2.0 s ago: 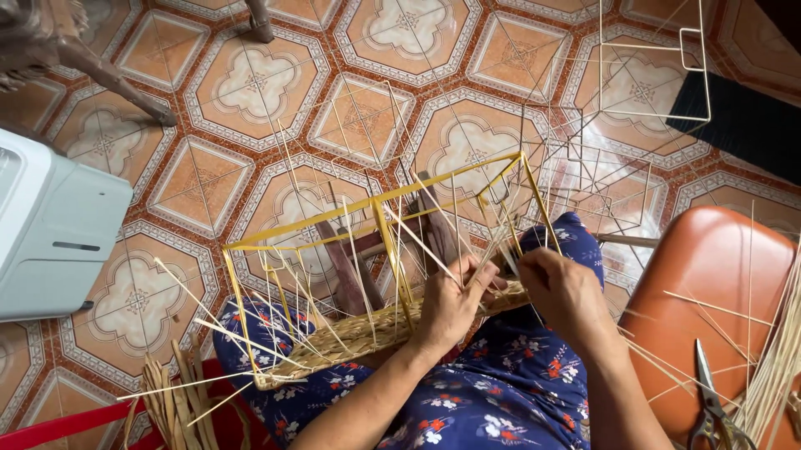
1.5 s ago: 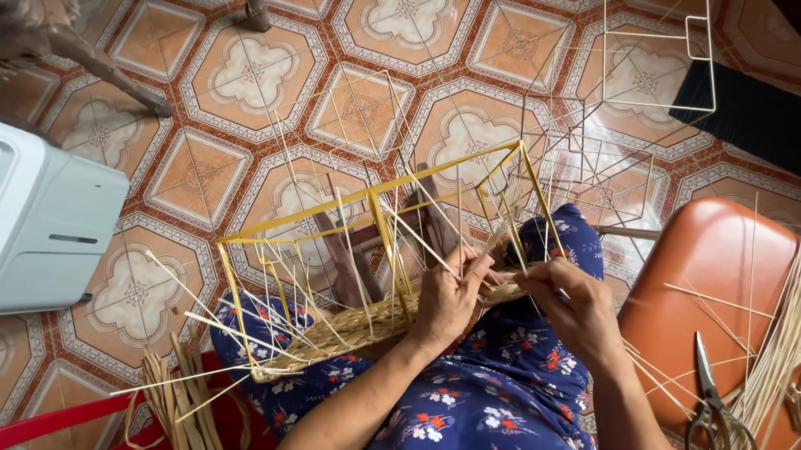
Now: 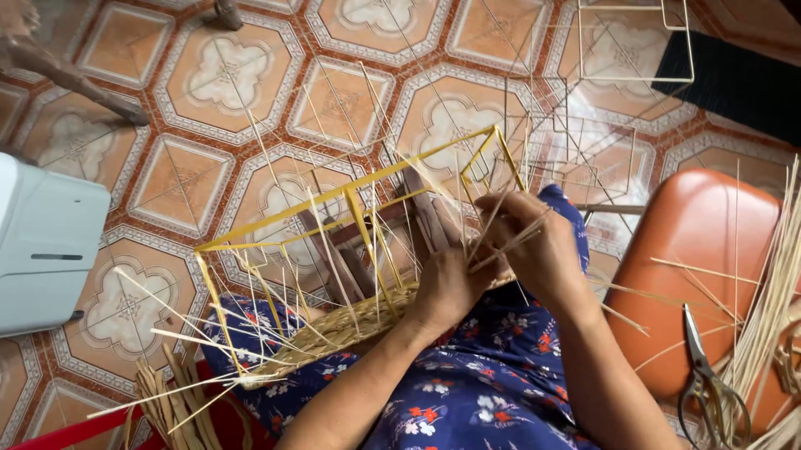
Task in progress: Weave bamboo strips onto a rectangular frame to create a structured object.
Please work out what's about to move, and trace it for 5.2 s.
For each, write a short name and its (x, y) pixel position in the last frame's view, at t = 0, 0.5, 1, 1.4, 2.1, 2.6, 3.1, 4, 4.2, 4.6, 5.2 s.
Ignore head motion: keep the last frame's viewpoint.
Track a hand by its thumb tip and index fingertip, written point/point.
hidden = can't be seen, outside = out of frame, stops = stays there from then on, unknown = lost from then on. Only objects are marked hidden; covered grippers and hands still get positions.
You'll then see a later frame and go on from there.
yellow wire basket frame with woven base: (365, 260) (368, 263) (371, 265) (371, 265) (370, 266) (370, 268) (382, 258) (359, 174) (288, 146) (255, 155) (420, 227)
left hand: (503, 265)/(499, 259) (497, 254)/(495, 264) (498, 257)/(494, 253) (499, 258)/(494, 263) (500, 264)/(497, 265) (494, 260)/(480, 267) (510, 261)/(498, 266) (296, 164)/(299, 141) (76, 169)/(95, 166) (141, 246)/(147, 213) (317, 285)/(336, 271)
right hand: (491, 221)/(492, 209) (545, 290)/(548, 267) (516, 223)/(518, 207) (525, 228)/(522, 222) (524, 219)/(521, 209) (507, 209)/(513, 193) (530, 335)/(522, 310) (456, 241)/(457, 218) (436, 190)/(427, 166) (386, 103)/(369, 78) (359, 311)/(347, 304)

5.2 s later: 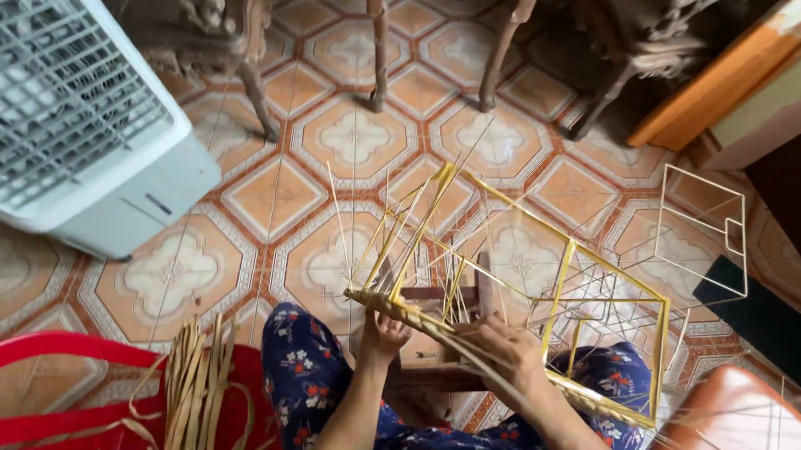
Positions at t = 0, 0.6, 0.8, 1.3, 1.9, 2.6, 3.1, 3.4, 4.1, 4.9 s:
yellow wire basket frame with woven base: (507, 306) (513, 321) (507, 318) (509, 318) (517, 326) (521, 323) (511, 325) (510, 324) (508, 322) (515, 314)
left hand: (368, 306)/(385, 303) (396, 390)/(397, 389) (368, 355)/(361, 327) (351, 343)/(369, 345) (367, 362)/(359, 344) (394, 359)/(388, 357) (395, 375)/(390, 373) (388, 379)/(390, 374) (385, 377)/(388, 374) (412, 382)/(409, 355)
right hand: (463, 348)/(459, 336) (427, 367)/(422, 353) (422, 375)/(413, 350) (406, 399)/(390, 359) (398, 326)/(400, 333) (401, 330)/(402, 332) (395, 381)/(395, 369) (390, 394)/(391, 379) (394, 391)/(391, 381) (530, 371)/(565, 323)

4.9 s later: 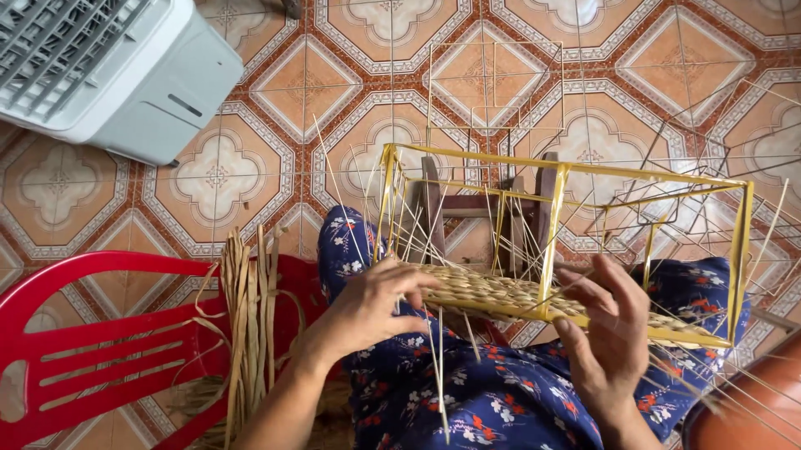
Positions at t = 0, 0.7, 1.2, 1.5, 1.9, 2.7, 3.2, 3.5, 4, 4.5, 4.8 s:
yellow wire basket frame with woven base: (551, 250) (551, 262) (555, 262) (552, 254) (549, 246) (535, 243) (538, 240) (537, 235) (539, 237) (533, 238) (532, 234)
left hand: (432, 321)/(429, 293) (450, 263)/(453, 265) (452, 263)/(452, 254) (464, 310)/(465, 289) (457, 295)/(465, 297) (464, 303)/(456, 295) (470, 309)/(469, 292) (467, 301)/(460, 291) (474, 306)/(473, 296) (470, 305)/(464, 295) (479, 294)/(473, 299)
right hand: (563, 315)/(611, 263) (448, 295)/(445, 284) (474, 227)/(458, 244) (434, 234)/(427, 255) (447, 331)/(416, 287) (502, 318)/(496, 303) (506, 319)/(505, 303) (533, 337)/(535, 329) (547, 335)/(532, 315) (513, 329)/(525, 332) (514, 319)/(526, 320)

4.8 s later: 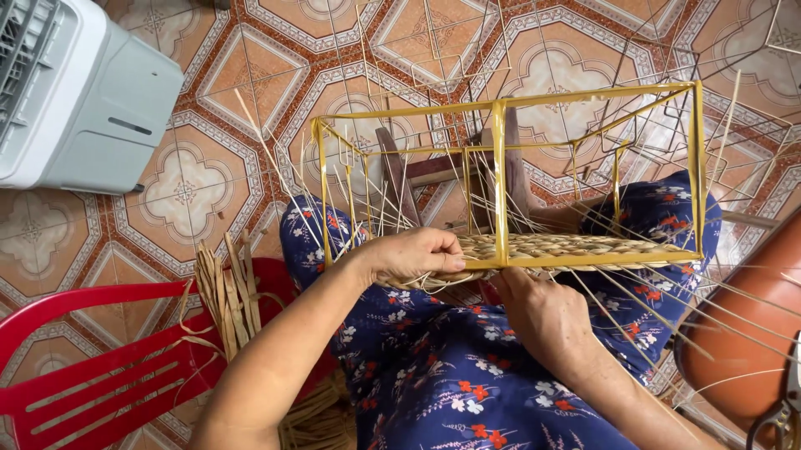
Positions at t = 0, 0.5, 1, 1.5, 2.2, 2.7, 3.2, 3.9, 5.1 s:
left hand: (464, 264)/(460, 269) (440, 172)/(440, 180) (303, 178)/(265, 148) (564, 269)/(563, 259) (563, 190)/(567, 188) (550, 166)/(560, 158) (560, 192)/(552, 157) (560, 279)/(582, 267) (563, 267)/(563, 261)
right hand: (499, 282)/(512, 282) (537, 377)/(524, 336) (605, 371)/(602, 338) (580, 315)/(612, 269) (560, 229)/(559, 229) (557, 179)/(551, 195) (566, 174)/(556, 182) (584, 264)/(566, 271) (578, 296)/(580, 254)

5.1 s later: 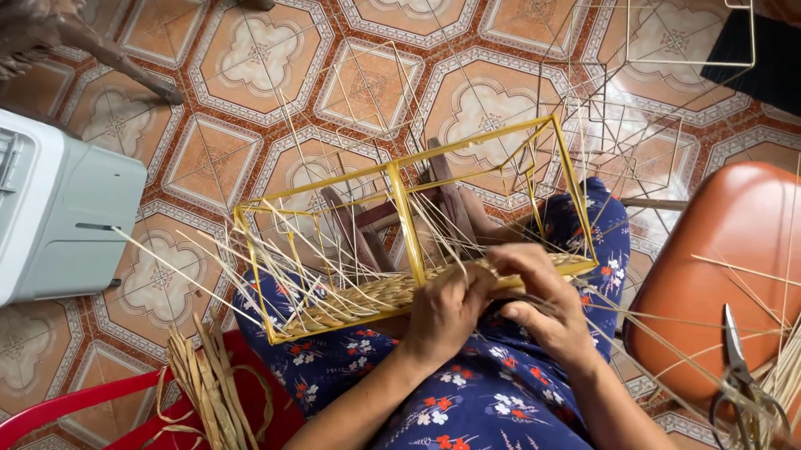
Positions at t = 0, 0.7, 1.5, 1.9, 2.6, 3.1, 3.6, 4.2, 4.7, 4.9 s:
yellow wire basket frame with woven base: (411, 235) (415, 233) (412, 238) (413, 239) (409, 224) (407, 228) (409, 229) (409, 229) (405, 223) (402, 221)
left hand: (492, 279)/(491, 274) (480, 303)/(491, 260) (511, 252)/(518, 253) (527, 253)/(533, 239) (524, 264)/(534, 252) (540, 276)/(534, 263) (541, 284)/(534, 277) (534, 272)/(523, 263) (523, 220)/(512, 242) (499, 190)/(503, 211)
right hand: (503, 306)/(497, 266) (549, 311)/(576, 255) (514, 186)/(502, 196) (513, 165)/(497, 179) (522, 282)/(486, 253) (569, 266)/(568, 258) (563, 274)/(571, 266) (592, 285)/(608, 295) (599, 274)/(596, 279) (608, 277)/(603, 272)

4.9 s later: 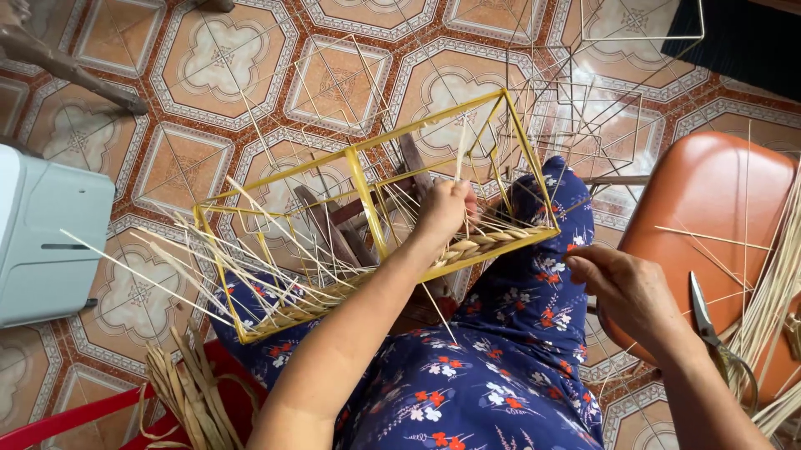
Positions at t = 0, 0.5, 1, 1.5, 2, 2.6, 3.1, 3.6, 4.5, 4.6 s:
yellow wire basket frame with woven base: (373, 222) (378, 224) (371, 227) (375, 227) (367, 240) (360, 243) (370, 233) (369, 233) (367, 226) (365, 227)
left hand: (465, 184)/(472, 204) (391, 183)/(372, 139) (429, 289)/(416, 284) (431, 281)/(420, 270) (425, 286)/(422, 281) (432, 301)/(427, 275) (441, 300)/(440, 287) (427, 293)/(426, 278) (347, 298)/(346, 287) (344, 300)/(346, 288)
right hand: (574, 262)/(571, 256) (550, 263)/(545, 251) (463, 318)/(456, 305) (470, 276)/(463, 274) (487, 291)/(476, 281) (540, 249)/(540, 235) (534, 246)/(526, 243) (645, 247)/(638, 218) (796, 246)/(786, 250) outside

